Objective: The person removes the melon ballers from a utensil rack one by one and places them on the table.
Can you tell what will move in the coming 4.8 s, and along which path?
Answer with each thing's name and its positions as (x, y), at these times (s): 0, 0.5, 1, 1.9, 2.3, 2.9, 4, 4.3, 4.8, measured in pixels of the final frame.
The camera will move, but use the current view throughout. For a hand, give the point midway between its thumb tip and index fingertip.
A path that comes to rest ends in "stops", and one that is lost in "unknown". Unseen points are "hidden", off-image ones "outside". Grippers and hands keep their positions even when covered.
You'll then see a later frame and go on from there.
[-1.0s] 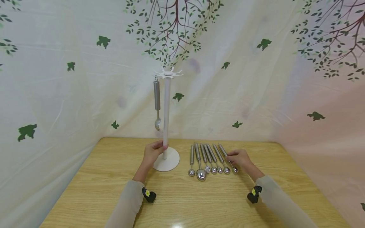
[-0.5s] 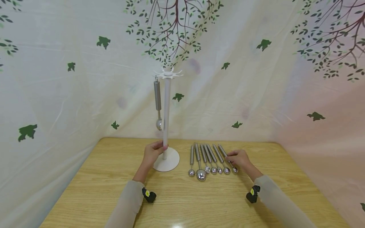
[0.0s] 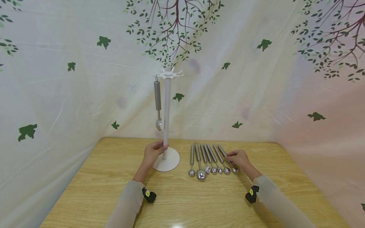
right hand: (227, 158) (227, 157) (226, 157) (226, 157) (226, 157) (226, 153) (189, 126) (177, 117) (164, 109)

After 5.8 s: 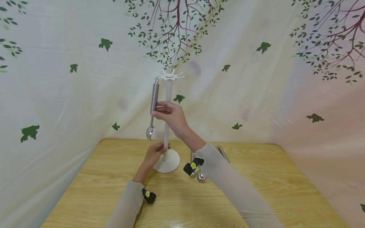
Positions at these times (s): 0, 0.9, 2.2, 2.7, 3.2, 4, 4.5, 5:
large steel melon baller: (153, 109) (153, 114) (202, 138) (220, 142) (234, 145) (239, 156) (237, 158) (236, 157)
right hand: (154, 108) (154, 116) (202, 139) (220, 143) (235, 142) (240, 152) (238, 153) (237, 153)

